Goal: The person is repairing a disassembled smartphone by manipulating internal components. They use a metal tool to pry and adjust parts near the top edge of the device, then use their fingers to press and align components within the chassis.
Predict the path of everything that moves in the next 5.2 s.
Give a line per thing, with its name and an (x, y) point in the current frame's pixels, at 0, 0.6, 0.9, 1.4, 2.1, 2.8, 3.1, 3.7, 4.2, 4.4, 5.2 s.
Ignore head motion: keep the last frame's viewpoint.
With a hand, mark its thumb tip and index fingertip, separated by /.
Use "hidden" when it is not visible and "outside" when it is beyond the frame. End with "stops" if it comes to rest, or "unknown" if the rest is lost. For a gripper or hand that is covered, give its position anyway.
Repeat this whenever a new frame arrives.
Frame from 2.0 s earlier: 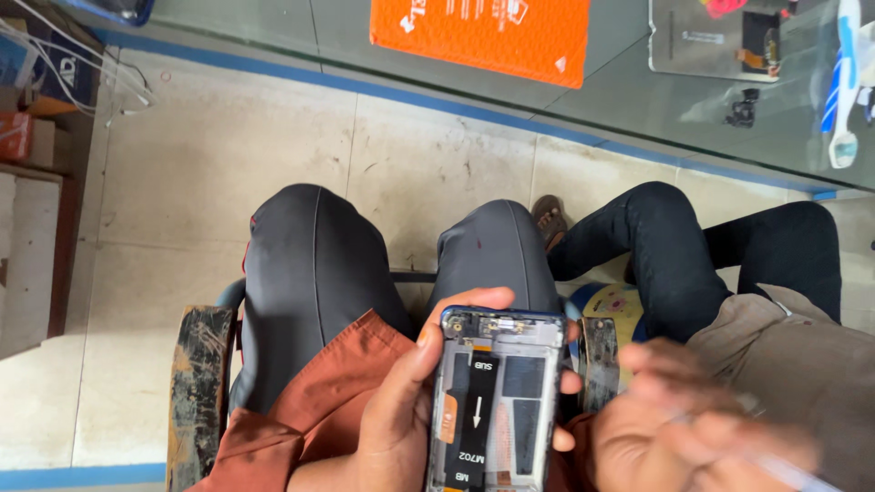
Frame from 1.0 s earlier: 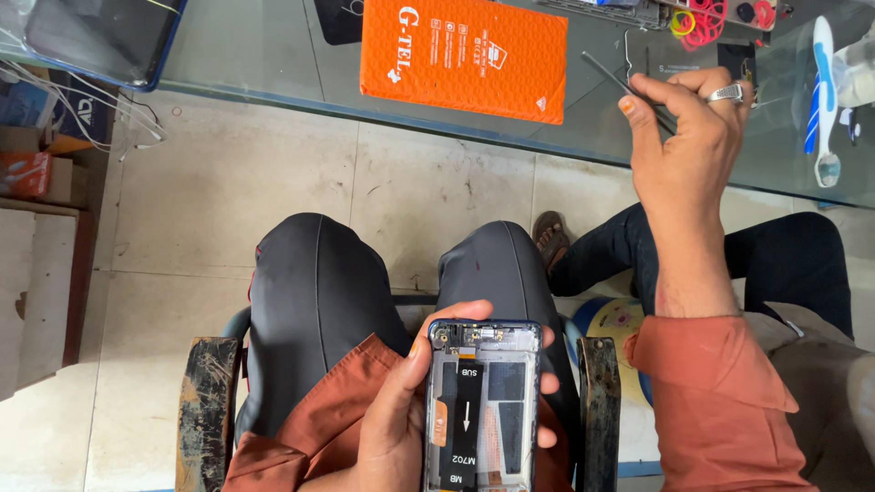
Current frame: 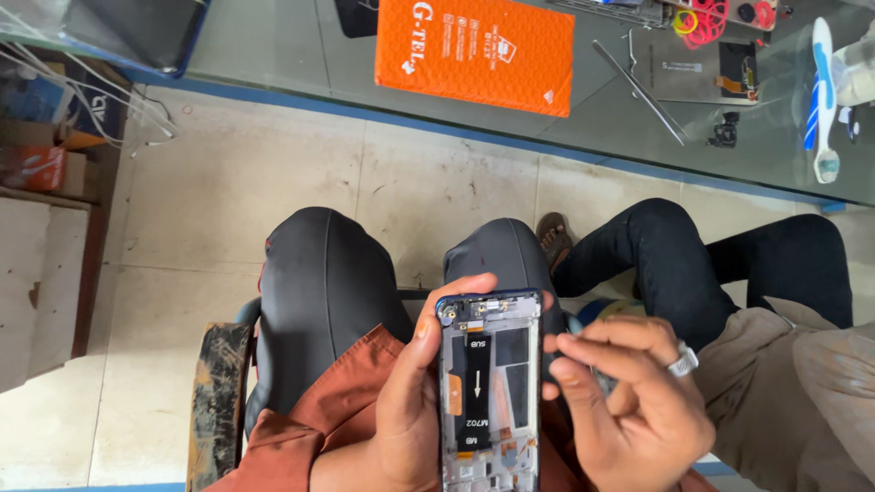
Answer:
disassembled blue smartphone: (491, 396) (491, 418) (495, 419) (497, 415) (499, 410) (504, 412) (508, 414) (510, 418) (519, 418) (521, 420) (525, 424)
left hand: (429, 320)/(486, 278) (429, 359)/(488, 307) (441, 353)/(498, 305) (443, 346)/(506, 302) (450, 354)/(515, 310) (450, 365)/(518, 318) (458, 375)/(528, 329) (468, 373)/(526, 348) (472, 367)/(539, 350) (475, 369)/(543, 352) (474, 383)/(539, 363)
right hand: (556, 348)/(574, 331) (471, 400)/(513, 355) (480, 371)/(509, 352) (494, 355)/(510, 351) (496, 354)/(517, 355) (502, 367)/(558, 336) (507, 388)/(536, 370) (513, 373)/(550, 362) (534, 373)/(567, 337) (540, 372)/(573, 344) (536, 391)/(572, 349)

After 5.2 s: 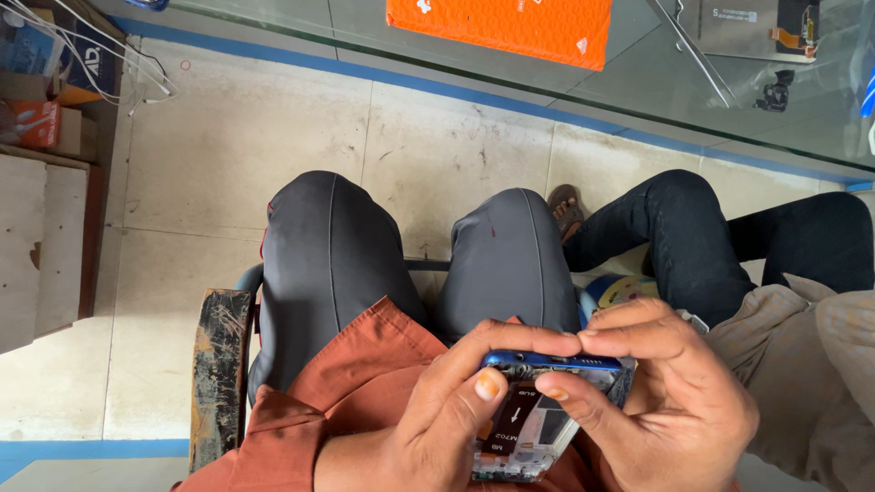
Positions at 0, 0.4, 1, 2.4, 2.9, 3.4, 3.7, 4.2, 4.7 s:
left hand: (484, 370)/(555, 349) (505, 382)/(561, 345) (517, 383)/(566, 349) (510, 405)/(565, 373) (510, 415)/(566, 369) (518, 418)/(563, 375) (510, 408)/(560, 374) (513, 423)/(558, 376) (524, 425)/(556, 378)
right hand: (550, 378)/(591, 334) (550, 375)/(598, 336) (559, 379)/(613, 332) (565, 412)/(583, 344) (563, 401)/(574, 364) (564, 404)/(577, 374) (554, 411)/(574, 378) (562, 411)/(571, 376) (564, 412)/(578, 379)

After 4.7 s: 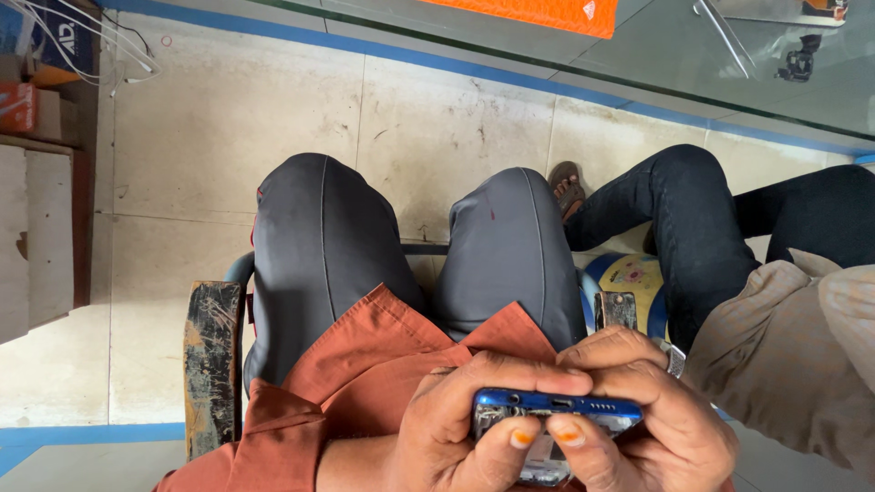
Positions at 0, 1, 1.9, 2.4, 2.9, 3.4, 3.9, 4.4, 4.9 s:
disassembled blue smartphone: (548, 428) (555, 422) (548, 425) (554, 423) (560, 420) (554, 418) (554, 418) (546, 413) (543, 410)
left hand: (522, 436)/(555, 383) (501, 408)/(576, 364) (502, 398)/(565, 364) (510, 405)/(577, 361) (546, 419)/(581, 355) (522, 392)/(581, 328) (515, 391)/(579, 350) (506, 368)/(571, 347) (505, 365)/(565, 348)
right hand: (564, 418)/(579, 380) (582, 408)/(587, 378) (572, 411)/(579, 369) (565, 395)/(584, 378) (573, 394)/(584, 384) (599, 391)/(583, 369) (595, 390)/(582, 366) (574, 385)/(580, 350) (533, 393)/(598, 331)

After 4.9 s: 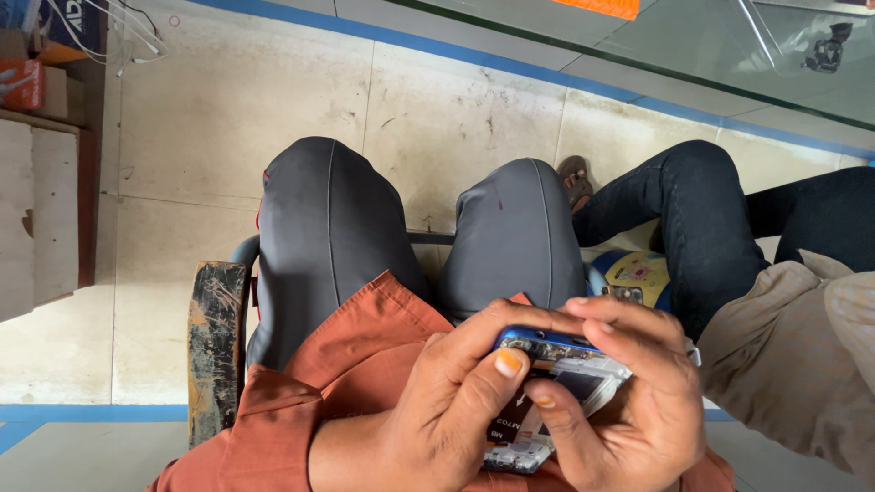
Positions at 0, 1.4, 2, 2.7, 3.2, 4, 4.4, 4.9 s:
left hand: (509, 349)/(570, 334) (525, 354)/(579, 341) (526, 351)/(576, 343) (519, 350)/(579, 342) (527, 350)/(576, 351) (526, 346)/(558, 357) (533, 359)/(568, 355) (534, 360)/(566, 358)
right hand: (537, 379)/(605, 318) (604, 361)/(607, 332) (580, 361)/(602, 323) (569, 362)/(605, 330) (570, 373)/(603, 335) (573, 356)/(599, 325) (582, 353)/(610, 327) (584, 354)/(615, 326)

